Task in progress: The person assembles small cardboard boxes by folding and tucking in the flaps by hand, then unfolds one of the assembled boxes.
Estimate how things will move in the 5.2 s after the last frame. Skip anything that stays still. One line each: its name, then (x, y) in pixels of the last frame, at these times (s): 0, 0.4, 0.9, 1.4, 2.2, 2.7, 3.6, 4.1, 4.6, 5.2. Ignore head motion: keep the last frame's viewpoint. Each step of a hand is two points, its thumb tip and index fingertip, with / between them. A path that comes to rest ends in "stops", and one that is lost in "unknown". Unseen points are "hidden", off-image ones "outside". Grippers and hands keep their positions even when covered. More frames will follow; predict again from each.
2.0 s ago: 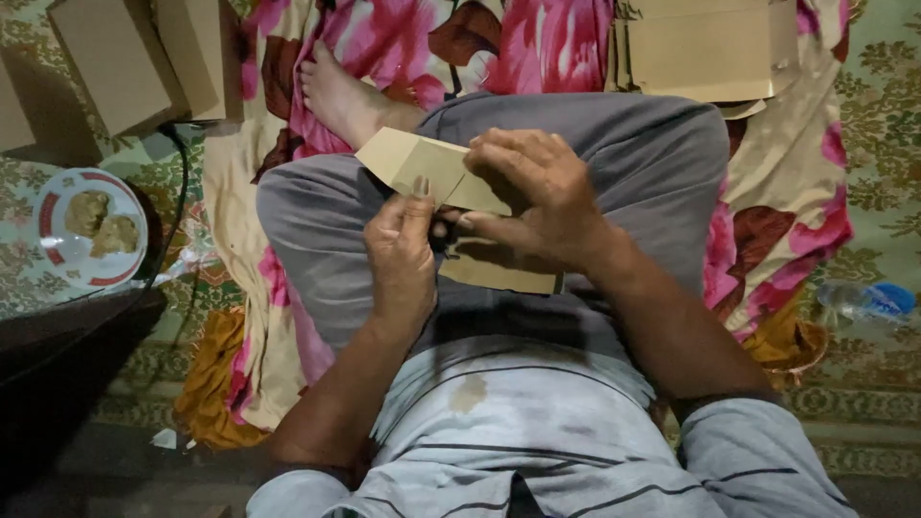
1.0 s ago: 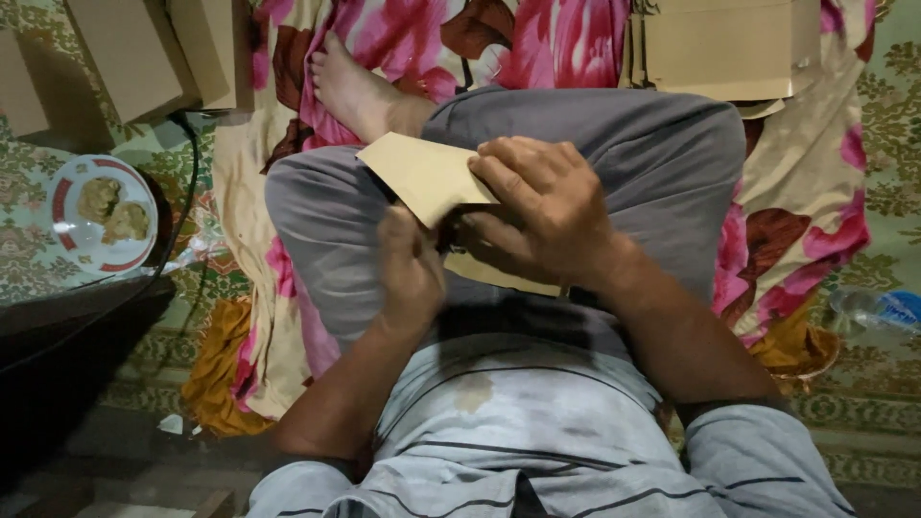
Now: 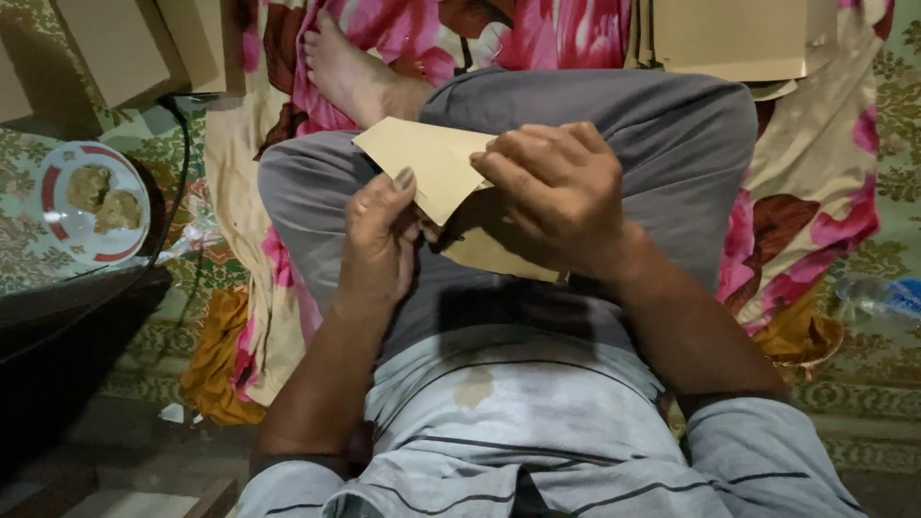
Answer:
left hand: (404, 174)/(417, 192) (409, 192)/(416, 214) (436, 200)/(441, 215) (446, 187)/(452, 211) (454, 179)/(459, 190) (439, 181)/(440, 172) (447, 173)/(452, 168) (457, 181)/(454, 181) (468, 182)/(462, 181) (457, 191)/(451, 182)
right hand: (475, 180)/(470, 162) (476, 187)/(474, 162) (478, 185)/(468, 167) (467, 191)/(467, 168) (477, 166)/(472, 152) (479, 160)/(474, 156) (489, 157)/(480, 158) (483, 164)/(474, 165) (479, 162)/(473, 161) (486, 160)/(481, 146)

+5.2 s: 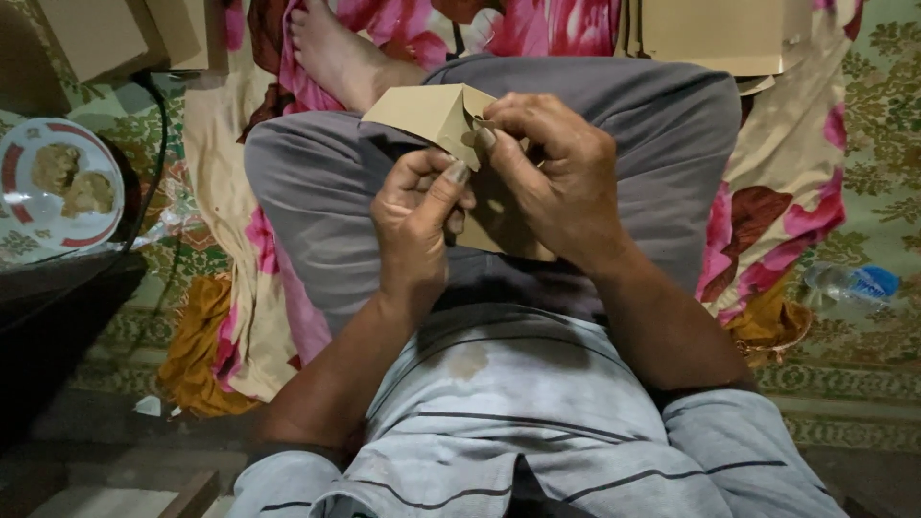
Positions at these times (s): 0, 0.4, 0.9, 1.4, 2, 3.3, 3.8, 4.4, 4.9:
small brown cardboard box: (472, 158) (470, 159) (471, 161) (466, 159) (462, 154) (470, 149) (476, 146) (482, 139) (509, 123)
left hand: (458, 174)/(451, 164) (447, 174)/(438, 157) (455, 176)/(458, 167) (466, 177)/(470, 171) (444, 182)/(466, 167) (457, 158)/(464, 136) (468, 140)/(478, 132) (469, 132)/(479, 115) (498, 103)/(514, 93)
right hand: (490, 142)/(486, 127) (483, 146)/(482, 139) (485, 148)/(483, 135) (481, 148)/(484, 139) (484, 148)/(482, 134) (483, 141)/(481, 128) (489, 136)/(494, 118) (504, 132)/(515, 65) (513, 107)/(547, 103)

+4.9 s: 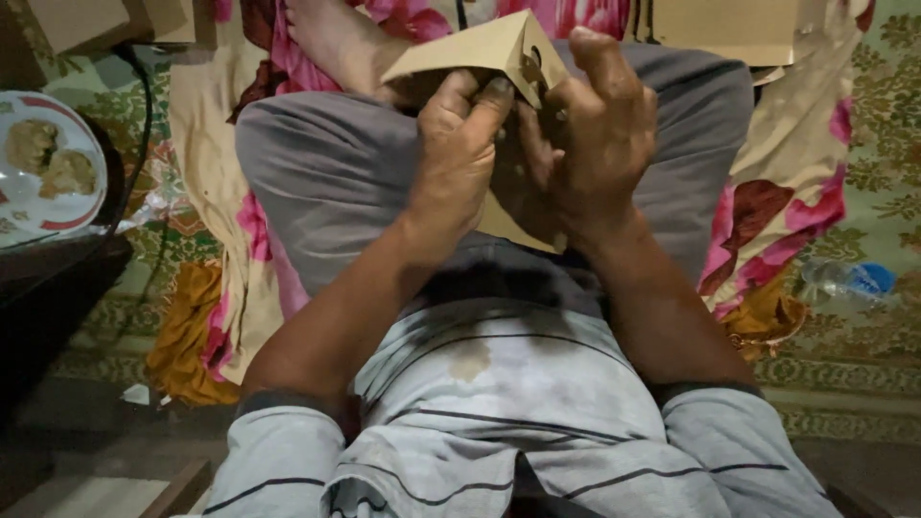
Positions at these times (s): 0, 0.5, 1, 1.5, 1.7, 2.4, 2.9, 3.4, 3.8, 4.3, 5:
small brown cardboard box: (512, 109) (519, 100) (523, 108) (521, 111) (523, 109) (525, 111) (524, 108) (524, 110) (518, 99) (526, 114) (527, 120)
left hand: (503, 87)/(519, 77) (512, 87)/(521, 78) (531, 83)/(538, 73) (529, 81)/(542, 66) (525, 77)/(539, 70) (522, 85)/(526, 81) (512, 80)/(503, 59) (516, 77)/(520, 63) (511, 82)/(521, 68) (516, 111)/(530, 99) (514, 109)/(505, 96)
right hand: (517, 92)/(553, 89) (540, 84)/(552, 85) (549, 73)/(561, 62) (553, 65)/(563, 65) (554, 66)/(561, 64) (548, 67)/(549, 49) (540, 67)/(543, 56) (541, 65)/(542, 54) (540, 93)/(547, 68) (555, 107)/(574, 51) (548, 118)/(565, 60)

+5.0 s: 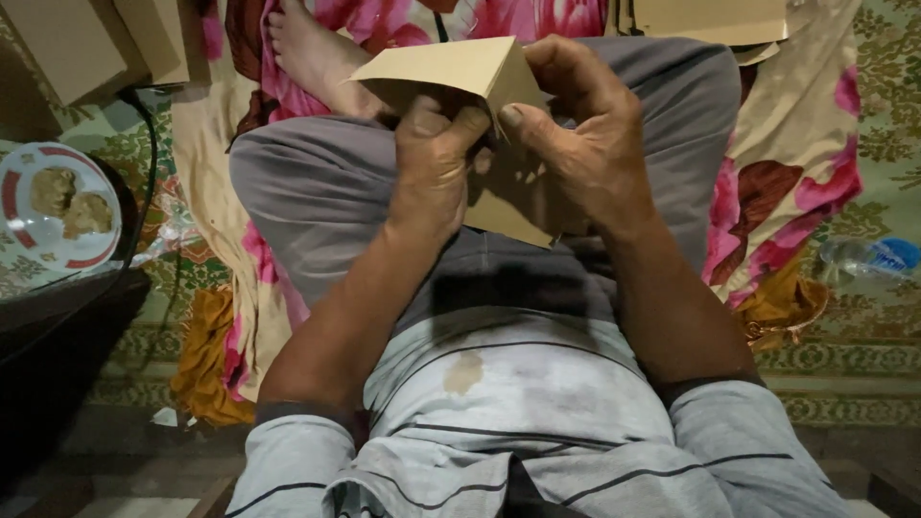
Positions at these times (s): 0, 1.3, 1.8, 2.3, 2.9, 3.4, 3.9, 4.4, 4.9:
small brown cardboard box: (492, 124) (475, 137) (564, 61) (484, 129) (470, 133) (463, 136) (435, 141) (423, 144) (416, 137)
left hand: (480, 114)/(471, 101) (452, 90)/(457, 102) (573, 161)/(584, 131) (440, 215)/(437, 210) (415, 217)/(423, 190) (365, 194)/(341, 157) (414, 222)/(371, 179) (470, 244)/(462, 250) (454, 232)/(450, 242)
right hand: (509, 120)/(517, 62) (510, 145)/(508, 104) (652, 35)/(641, 23) (700, 25)/(692, 15) (591, 118)/(590, 99) (554, 149)/(555, 118) (507, 194)/(495, 170) (494, 197)/(482, 186) (484, 217)/(470, 198)

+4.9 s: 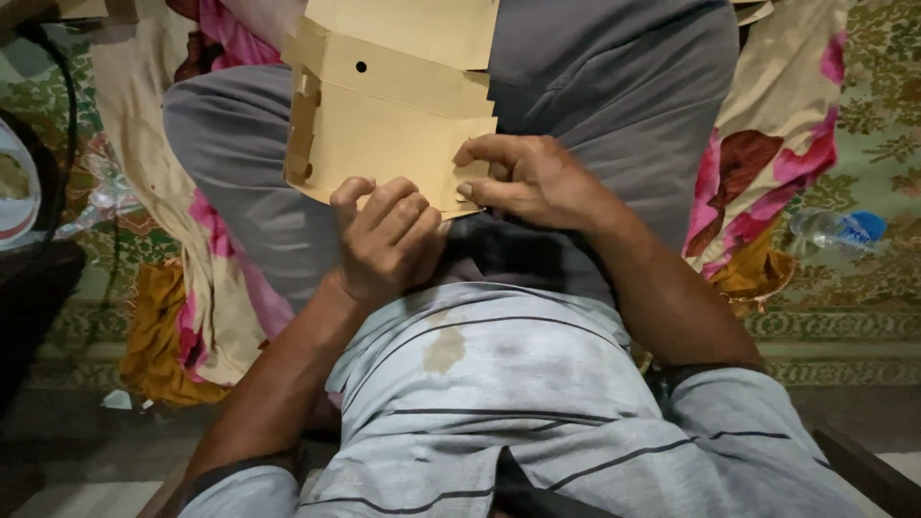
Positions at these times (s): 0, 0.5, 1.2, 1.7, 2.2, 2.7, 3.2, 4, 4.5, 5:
small brown cardboard box: (394, 98) (392, 95) (391, 96) (389, 90) (380, 90) (372, 90) (371, 88) (366, 84) (359, 82) (436, 92)
left hand: (442, 211)/(437, 221) (454, 209)/(436, 205) (453, 204)/(444, 221) (438, 195)/(437, 198) (441, 188)/(437, 193) (451, 190)/(435, 173) (442, 175)/(435, 162) (420, 173)/(422, 158) (427, 164)/(425, 157) (447, 180)/(441, 165)
right hand: (473, 190)/(457, 167) (469, 198)/(457, 175) (468, 202)/(452, 182) (471, 188)/(445, 175) (474, 188)/(441, 149) (469, 194)/(440, 140) (466, 194)/(444, 137) (465, 158)/(480, 138) (452, 161)/(447, 166) (504, 186)/(498, 189)

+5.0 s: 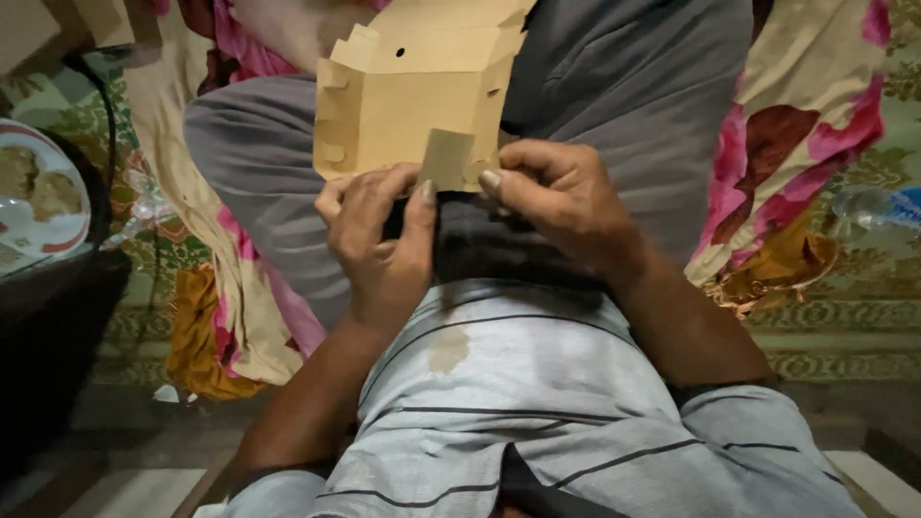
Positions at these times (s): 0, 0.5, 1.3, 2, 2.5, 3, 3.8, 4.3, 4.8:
small brown cardboard box: (417, 89) (405, 98) (378, 93) (379, 95) (378, 94) (377, 95) (382, 92) (383, 92) (407, 92)
left hand: (433, 176)/(425, 162) (381, 188)/(396, 180) (394, 190)/(396, 188) (398, 172)/(411, 189) (396, 163)/(405, 186) (400, 162)/(410, 182) (422, 193)/(418, 171) (423, 182)/(433, 176) (451, 173)/(460, 172)
right hand: (494, 178)/(488, 182) (471, 179)/(459, 183) (442, 172)/(435, 170) (441, 174)/(436, 175) (441, 172)/(430, 172) (443, 177)/(432, 177) (446, 178)/(435, 178) (452, 176)/(440, 170) (484, 161)/(471, 159)

